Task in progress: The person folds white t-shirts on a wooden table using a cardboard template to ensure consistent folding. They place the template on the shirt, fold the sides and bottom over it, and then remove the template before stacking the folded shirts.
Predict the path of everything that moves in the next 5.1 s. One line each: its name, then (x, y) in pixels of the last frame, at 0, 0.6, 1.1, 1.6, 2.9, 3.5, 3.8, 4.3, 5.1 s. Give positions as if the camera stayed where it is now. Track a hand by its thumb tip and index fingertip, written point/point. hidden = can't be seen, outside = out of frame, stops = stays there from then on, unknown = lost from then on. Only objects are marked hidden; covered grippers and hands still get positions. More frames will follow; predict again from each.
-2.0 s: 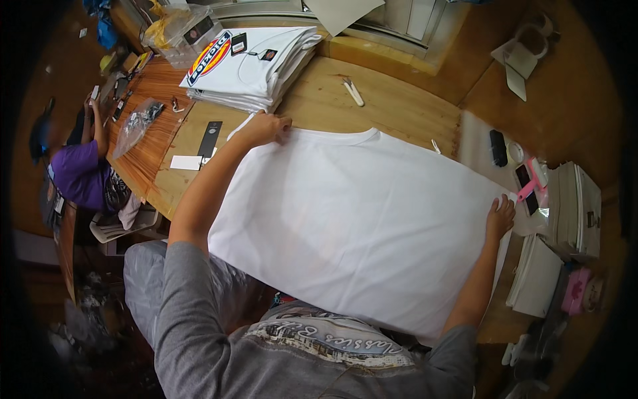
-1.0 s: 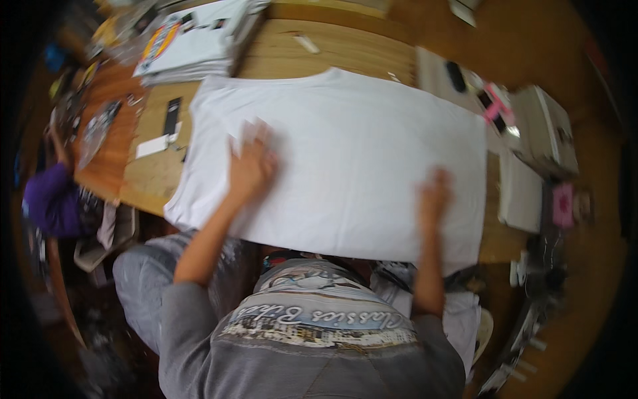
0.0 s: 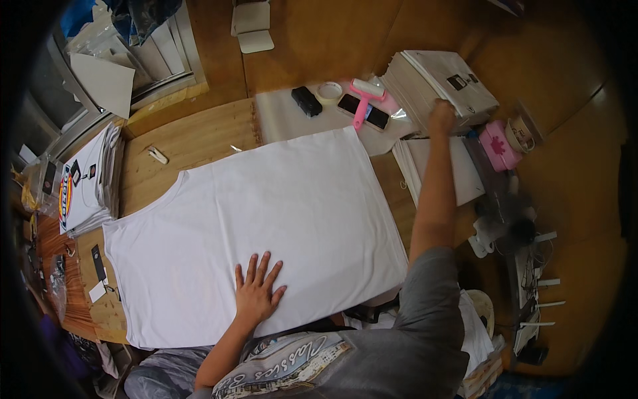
white sleeveless Dickies shirt: (254, 239) (254, 239) (254, 239) (254, 239) (254, 239) (254, 239) (254, 239) (277, 216) (259, 263)
brown cardboard template: hidden hidden hidden (445, 50) (168, 285) (167, 287) (165, 288) (162, 292) (166, 303)
flat white packet with dark print: (454, 82) (454, 82) (452, 81) (464, 63) (457, 90) stops
right hand: (439, 104)/(437, 100) (441, 101)/(440, 94) (451, 115)/(440, 97) (475, 57)/(473, 55) (209, 252)/(212, 235) (209, 257)/(214, 229) (208, 254)/(205, 217) (211, 210)/(202, 191) (234, 244)/(227, 242)

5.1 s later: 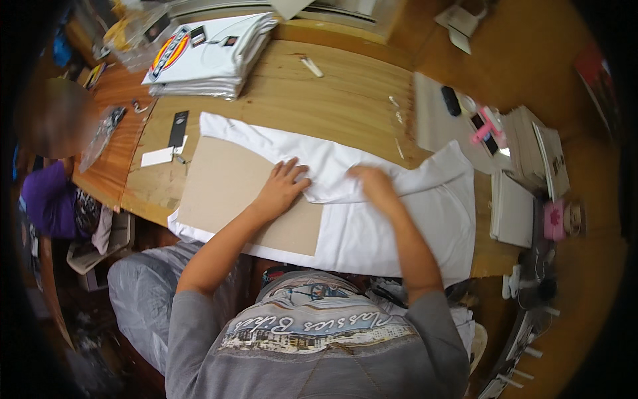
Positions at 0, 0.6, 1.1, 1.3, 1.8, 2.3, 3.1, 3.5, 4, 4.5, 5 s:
white sleeveless Dickies shirt: (344, 209) (355, 214) (365, 216) (357, 212) (360, 213) (335, 209) (330, 199) (339, 207) (345, 213) (361, 224) (355, 209)
brown cardboard template: (249, 199) (265, 201) (278, 205) (275, 205) (277, 206) (248, 195) (256, 198) stops
left hand: (298, 189)/(308, 183) (309, 202)/(310, 190) (304, 203)/(308, 196) (303, 204)/(308, 197) (307, 208)/(309, 200) (308, 203)/(308, 197) (201, 123)/(205, 120) (247, 166)/(248, 141) (256, 267)/(266, 262) (287, 229)/(290, 201) (316, 192)/(316, 181)
right hand: (360, 179)/(352, 174) (485, 223)/(487, 213) (374, 194)/(382, 183) (463, 203)/(472, 198) (472, 223)/(481, 209) (333, 204)/(340, 173) (309, 228)/(314, 191) (426, 201)/(439, 188) (435, 281)/(440, 273) (485, 263)/(488, 253) (470, 218)/(476, 216)

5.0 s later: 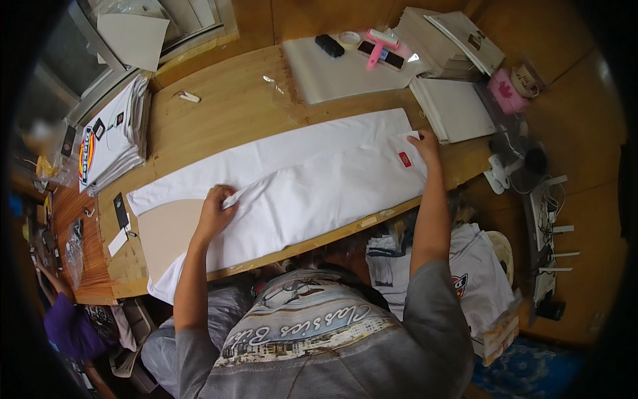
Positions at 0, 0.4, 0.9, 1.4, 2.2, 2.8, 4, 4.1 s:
white sleeveless Dickies shirt: (284, 195) (289, 190) (291, 192) (287, 197) (261, 196) (261, 192) (285, 186) (286, 185)
left hand: (236, 200)/(231, 191) (225, 187)/(220, 185) (224, 189)/(220, 186) (227, 190)/(223, 187) (162, 271)/(156, 256) (144, 276)/(148, 278) (392, 181)/(385, 160) (395, 164)/(385, 152)
right hand: (409, 138)/(416, 133) (409, 124)/(411, 121) (430, 190)/(431, 158) (388, 147)/(394, 125) (246, 226)/(230, 207) unknown

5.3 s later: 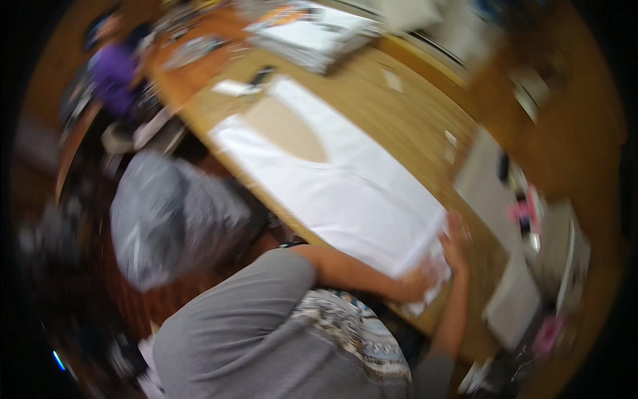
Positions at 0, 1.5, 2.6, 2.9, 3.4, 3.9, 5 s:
white sleeveless Dickies shirt: (349, 190) (391, 204) (335, 182) (339, 161) (366, 143) (365, 172) (364, 177)
left hand: (421, 312)/(441, 284) (347, 206)/(354, 189) (272, 171)/(255, 165) (277, 131)/(273, 122) (300, 144)/(307, 136) (307, 194)/(322, 188) (371, 157)/(372, 139)
right hand: (442, 237)/(451, 216) (474, 121)/(469, 119) (329, 115)/(346, 105) (361, 89)/(377, 73) (424, 222)/(420, 209) (413, 218)/(405, 200) (395, 172)/(406, 162)

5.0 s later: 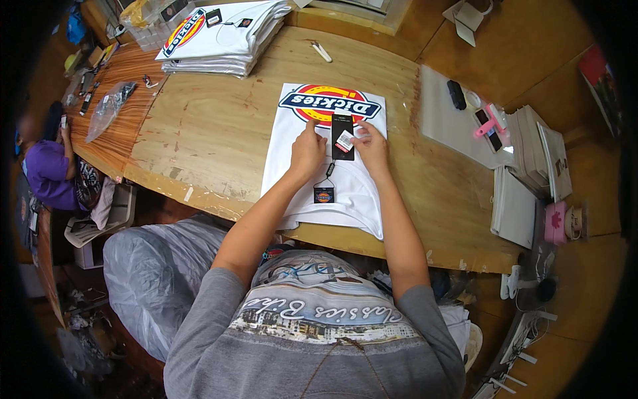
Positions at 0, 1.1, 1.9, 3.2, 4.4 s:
white sleeveless Dickies shirt: (327, 160) (330, 150) (291, 60) (249, 26) hidden
white sleeveless Dickies shirt: (454, 329) hidden hidden (405, 352) outside
left hand: (324, 137)/(317, 120) (330, 216)/(296, 196) (208, 106)/(204, 103) (281, 91)/(271, 69) (418, 382)/(430, 383)
right hand: (353, 140)/(359, 126) (357, 198)/(348, 195) (342, 109)/(355, 94) (356, 355)/(360, 352) (413, 397)/(420, 398)

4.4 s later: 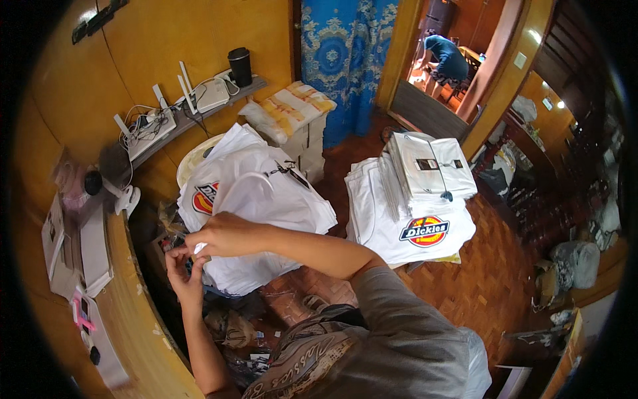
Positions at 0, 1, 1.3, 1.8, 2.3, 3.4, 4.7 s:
white sleeveless Dickies shirt: (254, 204) (298, 283) (314, 237) (271, 237) (266, 261) (258, 273) (210, 385)
left hand: (201, 260)/(189, 252) (279, 281)/(274, 254) (262, 221)/(254, 208) (192, 272)/(181, 261) (165, 317)/(161, 314) (125, 351)/(112, 346) (194, 394)/(186, 395)
right hand: (205, 261)/(200, 251) (264, 278)/(253, 262) (319, 213)/(323, 169) (389, 176)/(387, 169) (417, 118)/(415, 112) (400, 122)/(396, 118) (242, 295)/(214, 294)

